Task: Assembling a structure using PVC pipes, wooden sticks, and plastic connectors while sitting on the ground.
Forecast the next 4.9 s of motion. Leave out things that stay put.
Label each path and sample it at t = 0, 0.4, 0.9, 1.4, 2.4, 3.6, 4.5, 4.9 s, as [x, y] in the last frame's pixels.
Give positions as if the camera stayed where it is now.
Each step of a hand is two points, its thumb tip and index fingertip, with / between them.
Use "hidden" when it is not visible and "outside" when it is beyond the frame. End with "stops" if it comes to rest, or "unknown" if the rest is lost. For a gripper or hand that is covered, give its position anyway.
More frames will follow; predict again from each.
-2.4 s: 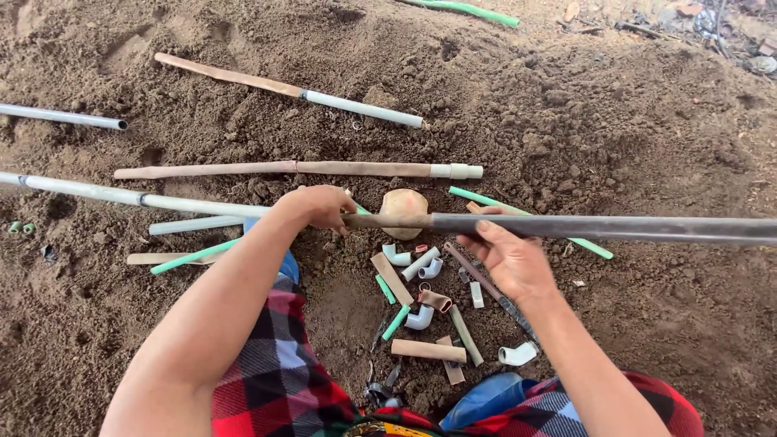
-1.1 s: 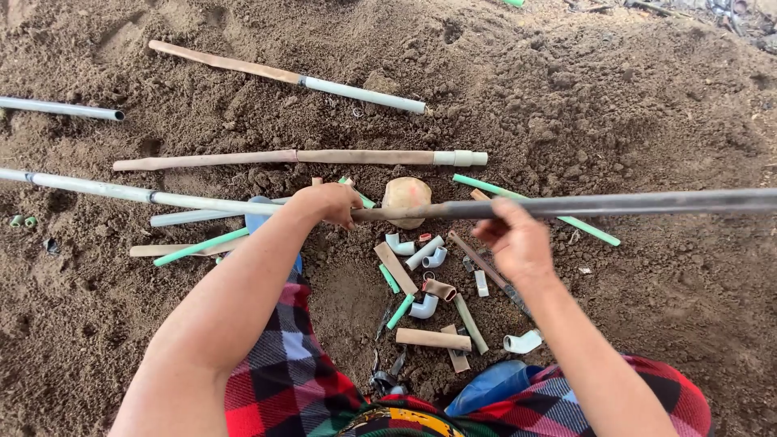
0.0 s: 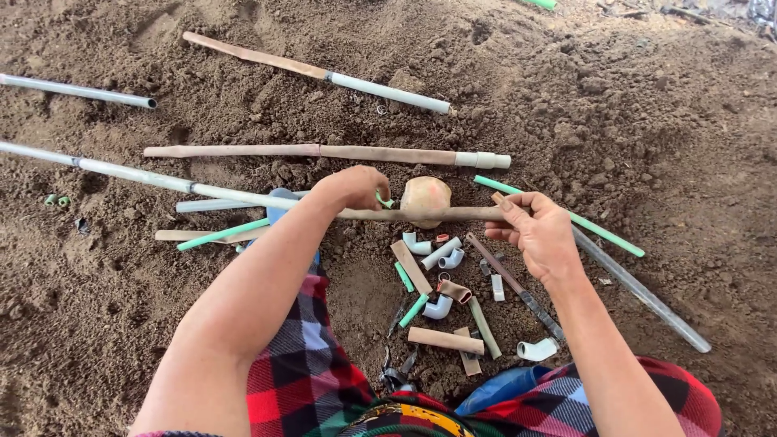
long jointed white pipe with brown end: [261, 200] [258, 198] [254, 190] [248, 178] [227, 188] [196, 190] [238, 219] [257, 224]
black binding strip: hidden hidden hidden hidden hidden [268, 187] [335, 223] [361, 231]
left hand: [381, 211]/[384, 202] [394, 218]/[399, 202] [384, 219]/[373, 208] [390, 186]/[383, 188] [398, 199]/[393, 178] [274, 184]/[294, 173] [345, 213]/[354, 225] [298, 223]/[317, 215]
right hand: [506, 198]/[510, 200] [509, 198]/[514, 200] [517, 197]/[520, 195] [528, 190]/[535, 173] [416, 183]/[418, 162] [411, 235]/[412, 225] [377, 254]/[374, 223] [411, 256]/[408, 243]

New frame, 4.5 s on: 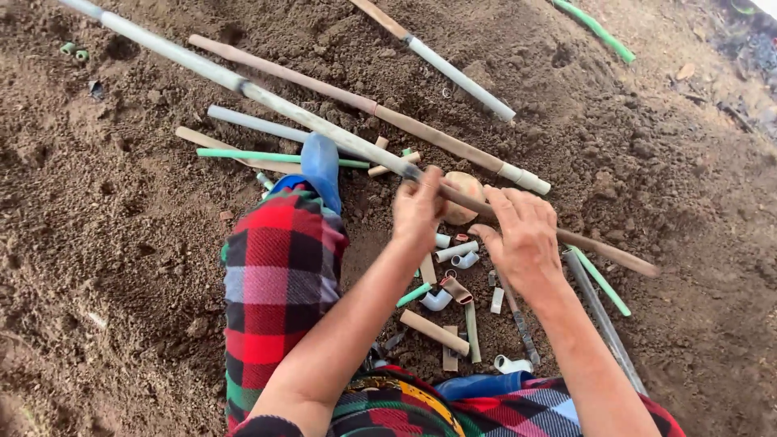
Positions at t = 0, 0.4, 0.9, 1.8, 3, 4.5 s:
long jointed white pipe with brown end: [328, 130] [342, 142] [360, 140] [359, 164] [361, 170] [361, 172]
black binding strip: [412, 174] [448, 192] [461, 193] [452, 218] hidden hidden
left hand: [431, 168]/[425, 182] [384, 159]/[402, 158] [410, 154]/[402, 166] [403, 163]/[404, 179] [412, 174]/[407, 187] [415, 178]/[410, 190]
right hand: [472, 222]/[485, 192] [493, 235]/[490, 221] [491, 225]/[500, 208] [461, 220]/[456, 213] [450, 221]/[448, 215] [453, 225]/[446, 221]

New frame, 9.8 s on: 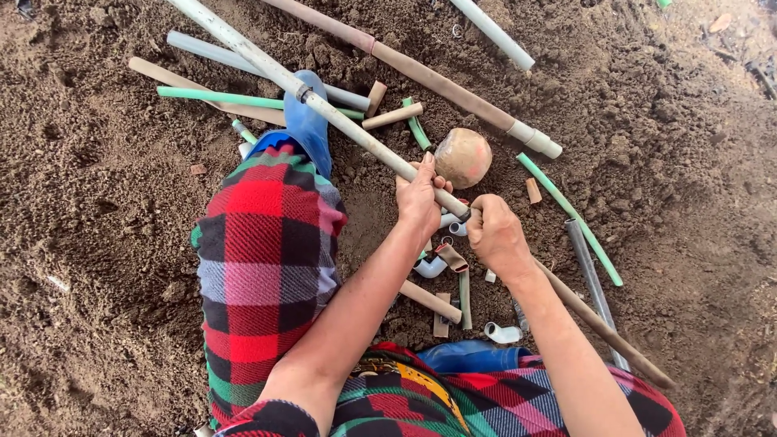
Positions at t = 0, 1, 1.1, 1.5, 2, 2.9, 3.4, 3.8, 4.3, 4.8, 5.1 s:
long jointed white pipe with brown end: [369, 143] [372, 141] [373, 142] [373, 131] [381, 124] stops
black binding strip: [466, 215] [473, 215] [475, 215] [478, 205] [483, 206] [488, 198] [484, 201] [478, 206] [475, 215] [483, 224] [515, 198]
left hand: [427, 154]/[418, 165] [410, 144]/[423, 170] [409, 141]/[424, 170] [429, 135]/[430, 157] [423, 123]/[437, 150] [423, 120]/[439, 133] [421, 123]/[438, 136] [421, 124]/[434, 138] [415, 129]/[428, 142] [414, 126]/[428, 138] [417, 123]/[439, 139]
right hand: [478, 214]/[474, 207] [486, 209]/[480, 210] [488, 205]/[484, 207] [501, 191]/[494, 190] [506, 188]/[500, 191] [484, 237]/[483, 228] [468, 200]/[469, 199] [471, 216]/[463, 221] [461, 235]/[453, 241] [481, 247]/[470, 245] [568, 187]/[559, 184]

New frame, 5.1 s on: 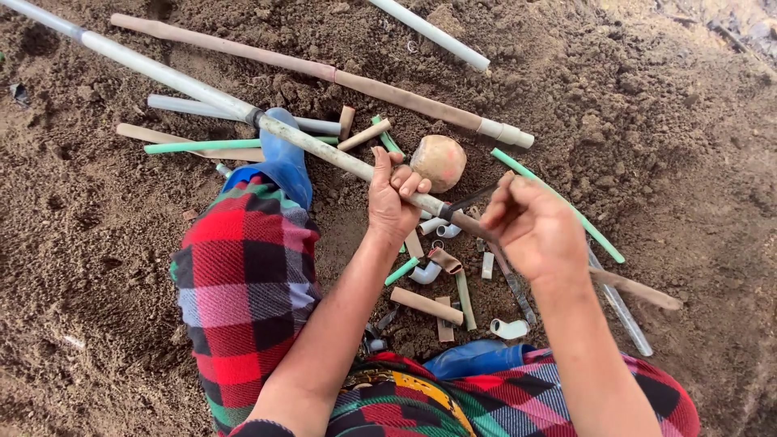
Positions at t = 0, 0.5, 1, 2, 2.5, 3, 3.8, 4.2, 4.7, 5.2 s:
long jointed white pipe with brown end: [336, 157] [337, 162] [339, 166] [338, 159] [339, 162] [336, 164] [337, 161] [341, 159] [354, 157] [347, 155]
black binding strip: [467, 202] [470, 197] [473, 200] [449, 211] [448, 213] [430, 234] hidden hidden hidden hidden
left hand: [369, 148]/[393, 158] [370, 150]/[396, 164] [373, 154]/[396, 168] [373, 146]/[396, 158] [373, 147]/[396, 159] [368, 153]/[389, 165] [364, 155]/[384, 165] [374, 152]/[391, 162] [390, 153]/[398, 162] [382, 147]/[389, 160]
right hand: [515, 183]/[506, 182] [524, 158]/[508, 162] [520, 164]/[519, 178] [430, 218]/[450, 201] [424, 216]/[432, 212] [415, 256]/[416, 260] [377, 315]/[382, 316] [484, 239]/[482, 236] [502, 273]/[502, 266] [499, 287]/[507, 280]

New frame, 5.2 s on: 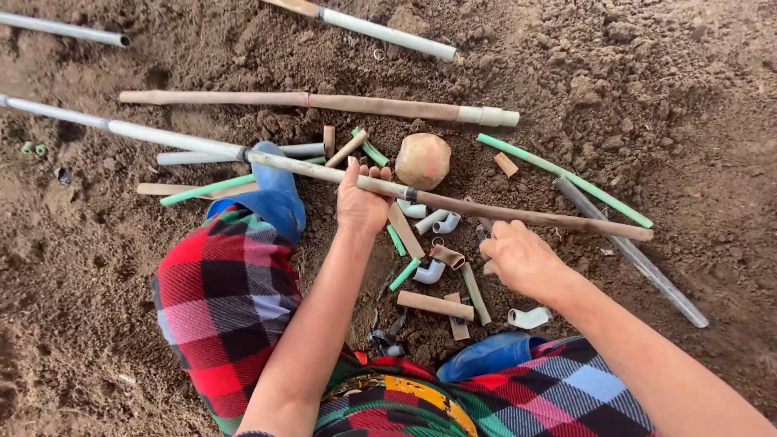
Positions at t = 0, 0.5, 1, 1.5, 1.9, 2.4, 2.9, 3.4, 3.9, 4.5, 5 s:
long jointed white pipe with brown end: [318, 172] [319, 174] [315, 167] [332, 171] [336, 172] [348, 179] [348, 176] [347, 177] [347, 174] [350, 178] [351, 178]
left hand: [348, 158]/[358, 168] [352, 163]/[361, 172] [374, 166]/[374, 154] [406, 171]/[400, 176] [413, 177]/[421, 170] [425, 182]/[427, 184] [428, 180]/[427, 184] stops
right hand: [486, 268]/[493, 260] [487, 235]/[491, 226] [464, 214]/[467, 193] [477, 214]/[480, 206] [468, 219]/[473, 207] [467, 193]/[462, 188] [457, 197]/[464, 202] [454, 194]/[461, 199] [460, 198]/[470, 202] [459, 195]/[468, 197] [456, 193]/[462, 195]

